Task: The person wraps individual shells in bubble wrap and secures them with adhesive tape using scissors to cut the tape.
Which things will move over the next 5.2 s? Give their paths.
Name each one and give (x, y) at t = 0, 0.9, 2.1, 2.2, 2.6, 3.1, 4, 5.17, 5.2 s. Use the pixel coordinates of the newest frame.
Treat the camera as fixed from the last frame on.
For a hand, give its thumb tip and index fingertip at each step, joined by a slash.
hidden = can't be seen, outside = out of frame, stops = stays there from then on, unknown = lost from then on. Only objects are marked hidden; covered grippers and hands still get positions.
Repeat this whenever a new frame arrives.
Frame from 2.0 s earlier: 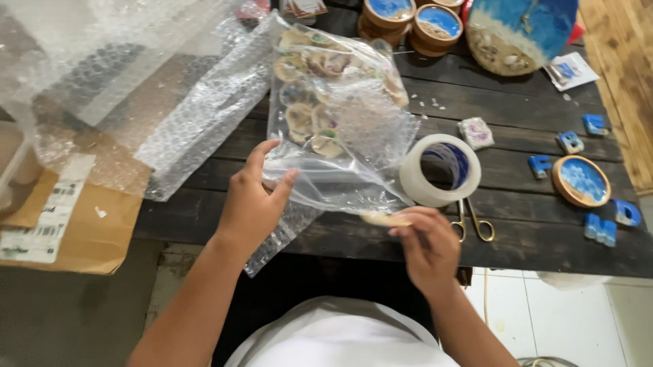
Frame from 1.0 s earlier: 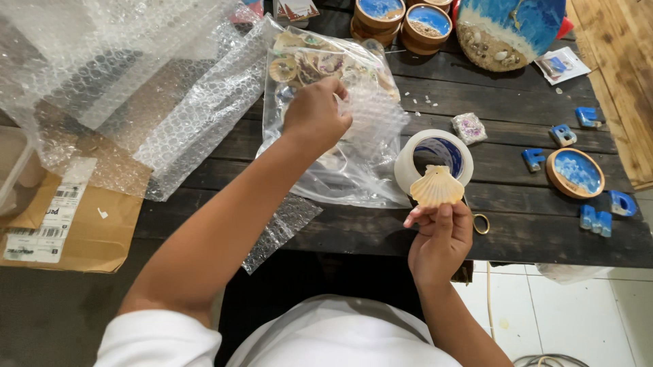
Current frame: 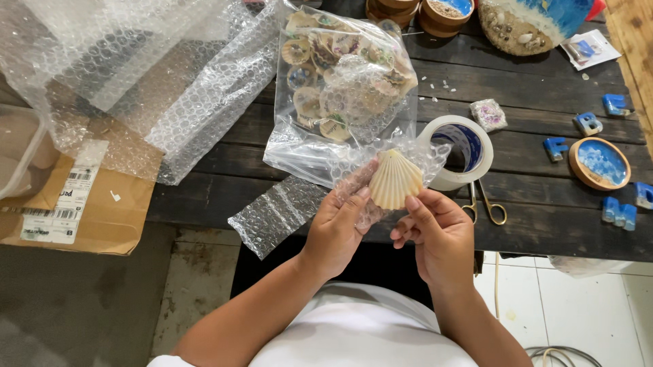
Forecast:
cream scallop shell: (395, 180) (372, 189) (371, 186) (371, 186) (367, 188) (376, 190) (386, 207) stops
small bubble wrap piece: (388, 171) (381, 171) (381, 188) (377, 186) (367, 189) (377, 191) (386, 206) stops
left hand: (363, 192)/(373, 161) (362, 185)/(363, 152) (365, 192)/(371, 171) (361, 191)/(367, 170) (354, 191)/(363, 170) (365, 192)/(376, 171) (386, 196)/(385, 188) (385, 201)/(387, 194) (385, 201)/(386, 194)
right hand: (413, 201)/(412, 200) (424, 176)/(457, 142) (390, 196)/(411, 181) (389, 196)/(401, 180) (401, 198)/(418, 161) (382, 197)/(396, 178) (383, 212)/(399, 190) (379, 216)/(390, 195) (379, 217)/(389, 195)

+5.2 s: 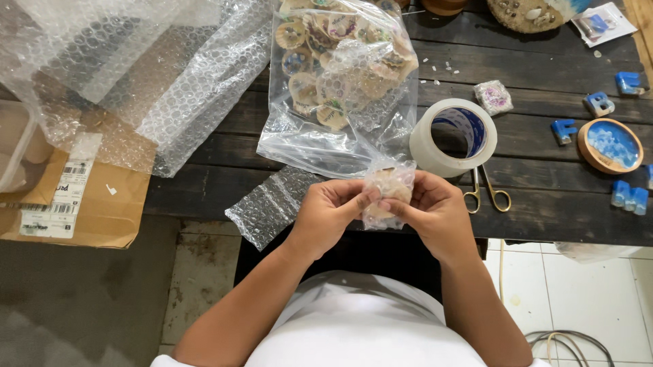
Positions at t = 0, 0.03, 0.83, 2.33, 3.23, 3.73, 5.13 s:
cream scallop shell: (387, 196) (386, 196) (381, 202) (368, 188) (332, 158) (332, 161) (351, 171)
small bubble wrap piece: (388, 195) (387, 195) (381, 202) hidden (328, 155) (327, 159) (345, 172)
small bubble wrap piece: (272, 206) (272, 206) (272, 206) (372, 185) (387, 172) (367, 152) (367, 152)
left hand: (382, 190)/(384, 183) (381, 190)/(383, 183) (383, 197)/(377, 190) (369, 184)/(360, 186) (326, 152)/(317, 162) (323, 162)/(315, 164) (340, 173)/(344, 162)
right hand: (376, 206)/(387, 184) (376, 207)/(387, 184) (386, 193)/(392, 192) (379, 164)/(404, 164) (413, 153)/(413, 145) (391, 166)/(412, 136) (431, 178)/(448, 160)

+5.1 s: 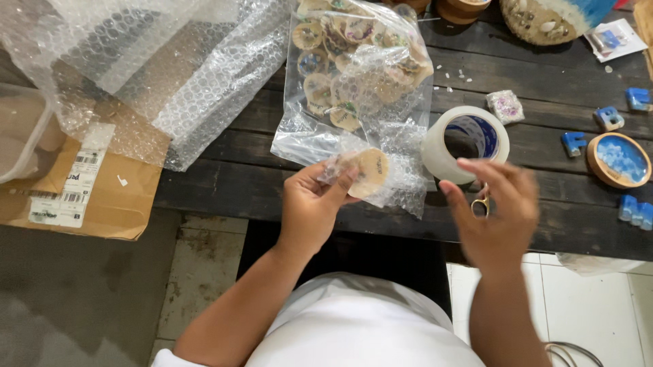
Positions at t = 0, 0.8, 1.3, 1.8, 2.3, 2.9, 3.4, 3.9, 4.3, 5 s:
cream scallop shell: (365, 172) (392, 223) (382, 225) (383, 236) (385, 238) (389, 222) (391, 219) (393, 222) (390, 223) (384, 195)
small bubble wrap piece: (359, 173) (391, 222) (382, 224) (382, 236) (385, 240) (389, 224) (390, 221) (393, 223) (390, 224) (381, 199)
left hand: (355, 174)/(358, 163) (383, 220)/(391, 201) (382, 213)/(387, 195) (377, 228)/(380, 222) (381, 231)/(383, 209) (380, 207)/(385, 208) (384, 212)/(390, 211) (389, 217)/(390, 182) (387, 215)/(385, 194) (365, 185)/(364, 177)
right hand: (445, 183)/(463, 165) (393, 209)/(395, 189) (387, 212)/(387, 202) (393, 226)/(373, 202) (395, 226)/(383, 224) (396, 204)/(387, 198) (405, 205)/(400, 177) (419, 193)/(408, 182) (409, 198)/(402, 183) (378, 208)/(385, 160)

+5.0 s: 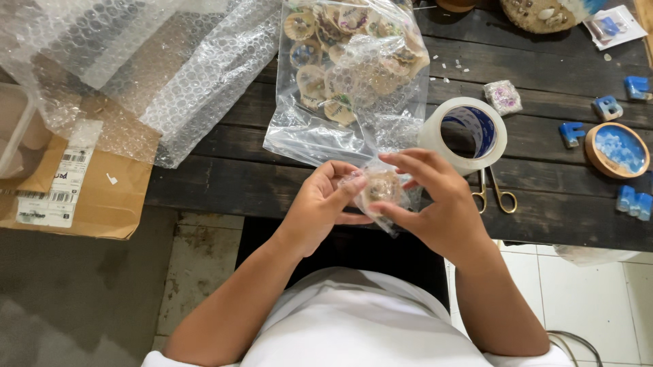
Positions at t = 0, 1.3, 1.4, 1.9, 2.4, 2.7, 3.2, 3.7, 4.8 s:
cream scallop shell: (381, 190) (382, 176) (381, 177) (383, 179) (378, 183) (403, 168) (377, 181) (383, 190) (387, 208)
small bubble wrap piece: (377, 194) (369, 186) (369, 187) (377, 188) (383, 186) (377, 176) (376, 184) (375, 197) (377, 210)
left hand: (362, 180)/(361, 172) (344, 172)/(359, 153) (347, 176)/(362, 155) (362, 183)/(370, 162) (363, 181)/(364, 166) (357, 176)/(364, 161) (359, 181)/(362, 166) (358, 186)/(369, 176) (372, 194)/(388, 184)
right hand: (375, 204)/(381, 154) (405, 178)/(413, 173) (403, 178)/(411, 173) (401, 182)/(412, 175) (397, 179)/(423, 155) (413, 175)/(424, 168) (393, 190)/(408, 164) (379, 213)/(406, 171) (392, 228)/(386, 186)

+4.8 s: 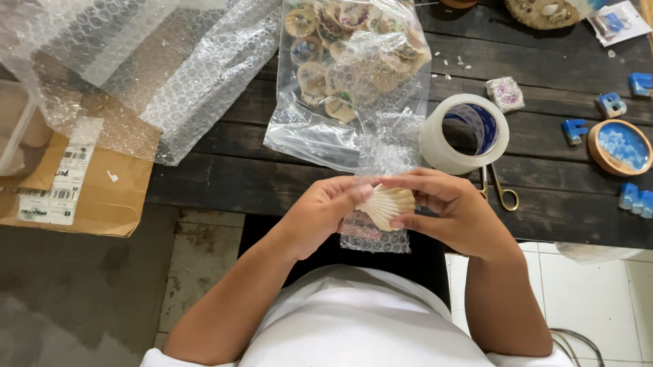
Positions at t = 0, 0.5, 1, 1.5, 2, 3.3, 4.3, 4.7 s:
cream scallop shell: (388, 205) (389, 212) (377, 197) (382, 192) (377, 195) (384, 180) stops
small bubble wrap piece: (377, 207) (384, 206) (372, 206) (380, 195) (377, 197) (381, 186) (386, 196) (385, 194)
left hand: (372, 192)/(389, 181) (377, 209)/(388, 188) (353, 185)/(365, 168) (372, 196)/(374, 174) (357, 204)/(371, 169) (373, 179)/(381, 161) (369, 181)/(375, 170) (380, 183)/(385, 160)
right hand: (392, 225)/(386, 183) (402, 179)/(406, 148) (377, 233)/(378, 203) (392, 208)/(396, 197) (414, 207)/(410, 198) (401, 182)/(412, 175) (391, 190)/(390, 180) (395, 185)/(395, 158)

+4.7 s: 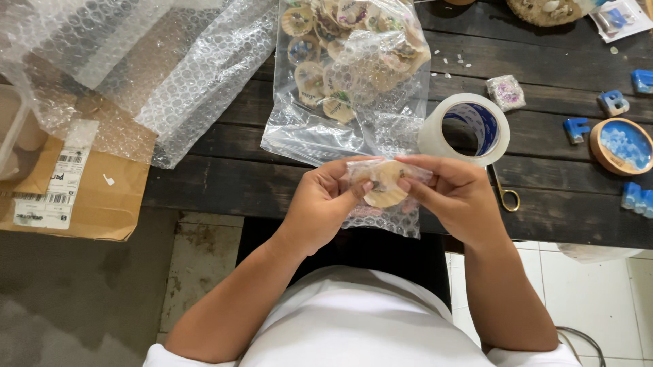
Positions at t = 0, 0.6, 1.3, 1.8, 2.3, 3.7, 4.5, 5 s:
cream scallop shell: (385, 185) (389, 186) (372, 185) (354, 180) (360, 181) (379, 204) (374, 194) (379, 198)
small bubble wrap piece: (385, 196) (386, 187) (372, 193) (356, 191) (363, 189) (374, 218) (372, 208) (375, 209)
small bubble wrap piece: (395, 136) (395, 136) (395, 136) (393, 154) (498, 196) (386, 183) (375, 180) (376, 180)
left hand: (380, 184)/(385, 161) (370, 186)/(374, 169) (366, 187)/(361, 171) (353, 188)/(348, 160) (357, 187)/(353, 153) (365, 193)/(383, 175) (353, 183)/(361, 165) (354, 188)/(364, 169)
right hand: (395, 186)/(395, 159) (407, 209)/(410, 157) (387, 187)/(390, 173) (392, 208)/(393, 175) (522, 221)/(535, 196) (385, 220)/(379, 206) (397, 196)/(408, 163) (402, 202)/(402, 158)

